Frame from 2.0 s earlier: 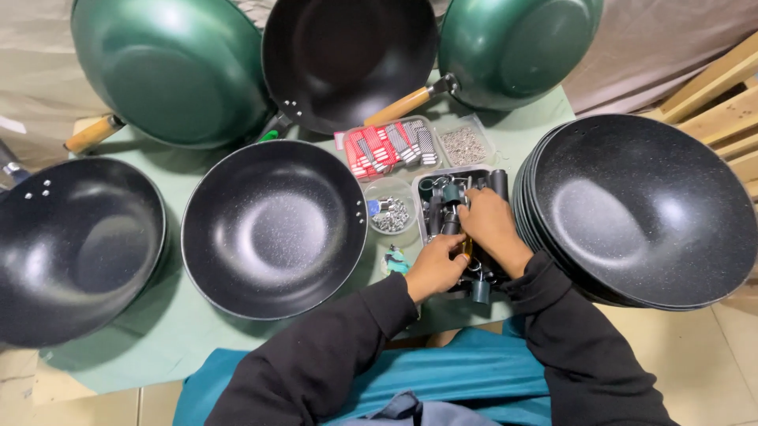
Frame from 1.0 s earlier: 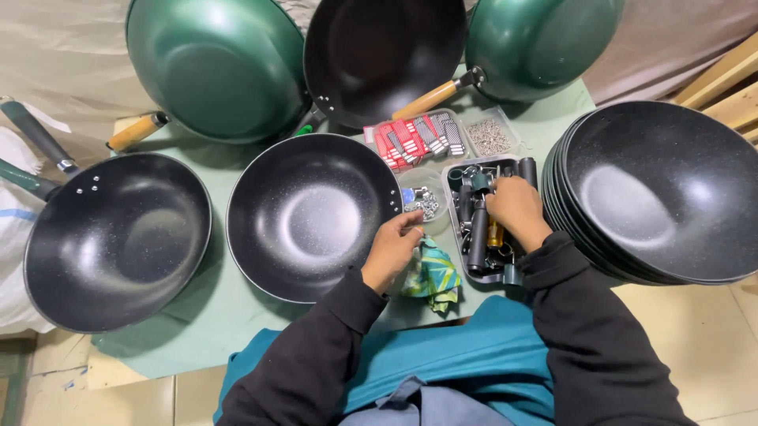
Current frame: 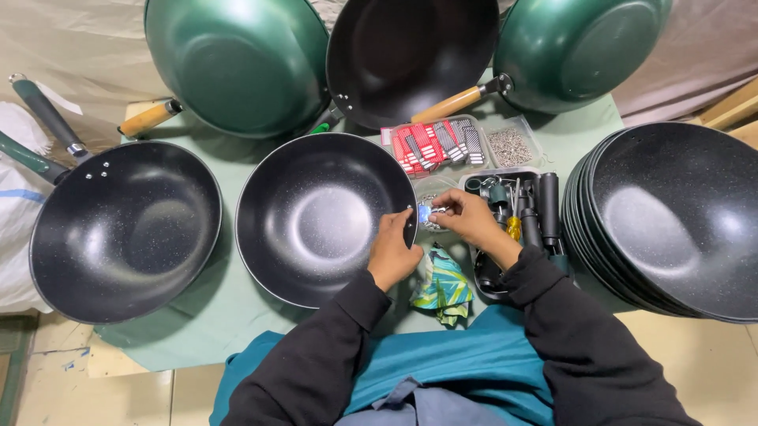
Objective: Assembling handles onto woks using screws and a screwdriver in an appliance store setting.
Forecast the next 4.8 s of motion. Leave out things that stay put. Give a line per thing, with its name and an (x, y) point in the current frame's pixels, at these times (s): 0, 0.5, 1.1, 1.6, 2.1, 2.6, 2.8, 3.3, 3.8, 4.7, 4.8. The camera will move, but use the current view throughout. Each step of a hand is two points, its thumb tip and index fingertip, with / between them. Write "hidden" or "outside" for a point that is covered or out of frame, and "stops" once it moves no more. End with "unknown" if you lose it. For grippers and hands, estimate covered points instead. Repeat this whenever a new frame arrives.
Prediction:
left hand: (416, 245)/(409, 212) (429, 230)/(431, 203) (433, 225)/(431, 208) (431, 226)/(430, 206) (438, 221)/(436, 206) (431, 222)/(426, 207) (426, 225)/(423, 204) (419, 222)/(421, 202) (418, 218)/(421, 199) (430, 216)/(430, 200) (429, 216)/(428, 201)
right hand: (433, 220)/(435, 203) (442, 225)/(436, 201) (451, 212)/(447, 193) (455, 209)/(448, 191) (454, 210)/(446, 191) (437, 205)/(434, 195) (426, 216)/(426, 203) (434, 213)/(435, 199) (431, 212)/(432, 199) (445, 213)/(435, 194) (448, 213)/(434, 191)

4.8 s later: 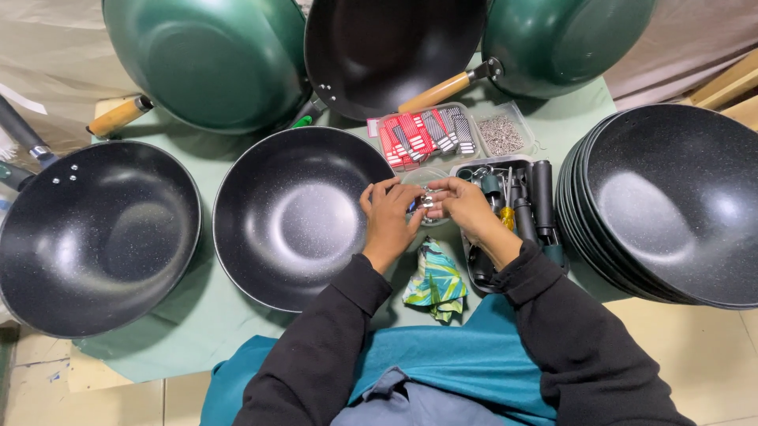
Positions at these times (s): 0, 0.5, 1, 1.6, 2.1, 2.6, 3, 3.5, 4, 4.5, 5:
black cylindrical wok handle: hidden (484, 247) (484, 247) (484, 247) (484, 247) (484, 246) (465, 191) (385, 211) (376, 207) (412, 198) (390, 211)
left hand: (424, 211)/(423, 195) (423, 214)/(421, 196) (428, 211)/(433, 196) (423, 210)/(424, 195) (423, 209)/(421, 195) (424, 209)/(419, 195) (437, 217)/(421, 188) (380, 217)/(384, 191) (369, 203)/(375, 180) (418, 233)/(410, 183) (384, 190)/(382, 179)
right hand: (443, 207)/(428, 185) (444, 190)/(442, 179) (474, 207)/(474, 200) (487, 205)/(483, 202) (488, 207)/(494, 206) (474, 225)/(487, 216) (454, 199)/(464, 186) (370, 226)/(384, 200) (366, 229)/(385, 210) (409, 188)/(423, 163) (399, 207)/(384, 188)

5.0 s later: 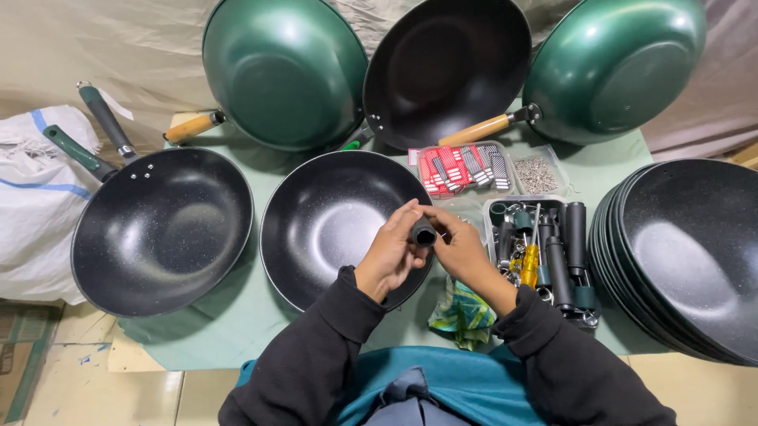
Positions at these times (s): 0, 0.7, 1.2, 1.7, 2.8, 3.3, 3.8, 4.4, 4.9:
black cylindrical wok handle: (422, 231) (425, 230) (422, 213) (420, 215) (426, 209) (426, 219) (439, 231) (503, 199) (478, 228)
left hand: (418, 211)/(416, 202) (424, 218)/(410, 185) (436, 230)/(435, 195) (441, 227)/(429, 189) (412, 211)/(405, 190) (442, 230)/(436, 205) (447, 235)/(447, 216) (436, 240)/(434, 217) (441, 252)/(438, 222)
right hand: (430, 228)/(418, 209) (445, 224)/(427, 199) (434, 233)/(431, 201) (431, 229)/(426, 204) (450, 219)/(451, 200) (439, 229)/(431, 205) (436, 231)/(428, 207) (483, 213)/(493, 190) (452, 235)/(466, 230)

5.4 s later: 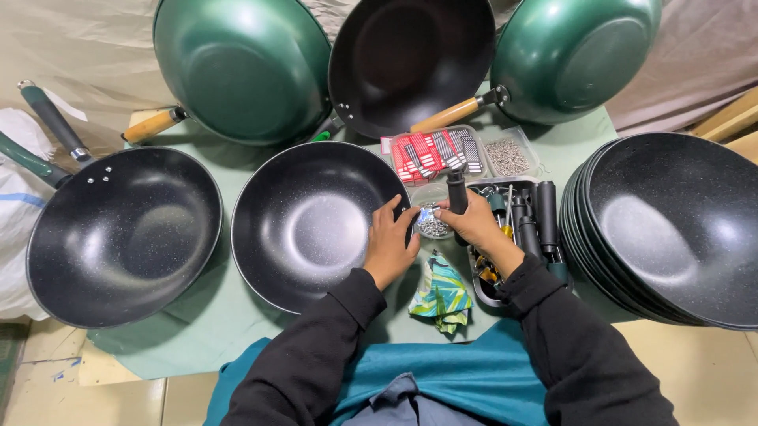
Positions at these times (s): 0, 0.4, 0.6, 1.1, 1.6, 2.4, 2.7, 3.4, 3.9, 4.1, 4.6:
black cylindrical wok handle: (458, 205) (450, 207) (458, 203) (452, 208) (457, 205) (457, 207) (459, 208) (449, 210) (475, 198) (477, 185) (467, 189)
right hand: (437, 213)/(444, 205) (429, 215)/(440, 209) (434, 211)/(446, 205) (431, 218)/(441, 207) (433, 211)/(438, 203) (437, 211)/(441, 200) (438, 210)/(443, 198) (427, 214)/(436, 196) (464, 181)/(465, 175) (456, 186)/(467, 169) (453, 194)/(453, 174)

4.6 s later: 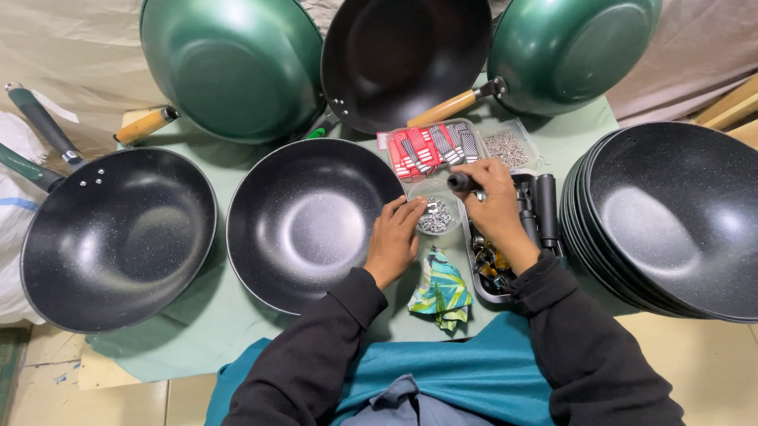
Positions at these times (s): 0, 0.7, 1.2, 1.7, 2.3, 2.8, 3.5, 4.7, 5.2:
black cylindrical wok handle: (468, 183) (468, 188) (480, 206) (472, 200) (467, 203) (465, 203) (466, 202) (468, 207) (470, 206)
right hand: (453, 189)/(453, 169) (459, 196)/(451, 175) (458, 217)/(453, 197) (453, 216)/(445, 198) (447, 218)/(440, 200) (447, 217)/(442, 200) (445, 217)/(439, 201) (432, 220)/(434, 204) (438, 221)/(437, 198)

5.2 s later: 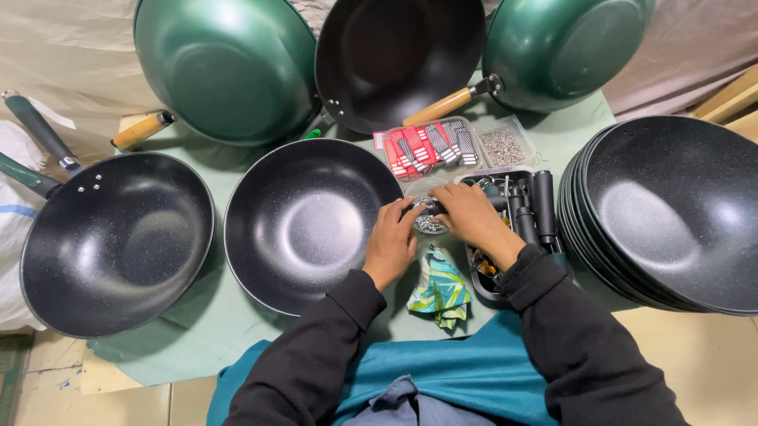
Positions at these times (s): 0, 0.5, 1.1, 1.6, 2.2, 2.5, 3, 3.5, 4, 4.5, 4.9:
right hand: (436, 220)/(434, 197) (442, 219)/(440, 203) (440, 219)/(432, 197) (452, 213)/(434, 198) (442, 213)/(425, 200) (453, 212)/(436, 199) (442, 215)/(426, 200) (453, 215)/(438, 200) (441, 218)/(426, 202) (452, 217)/(439, 201) (441, 216)/(425, 198)

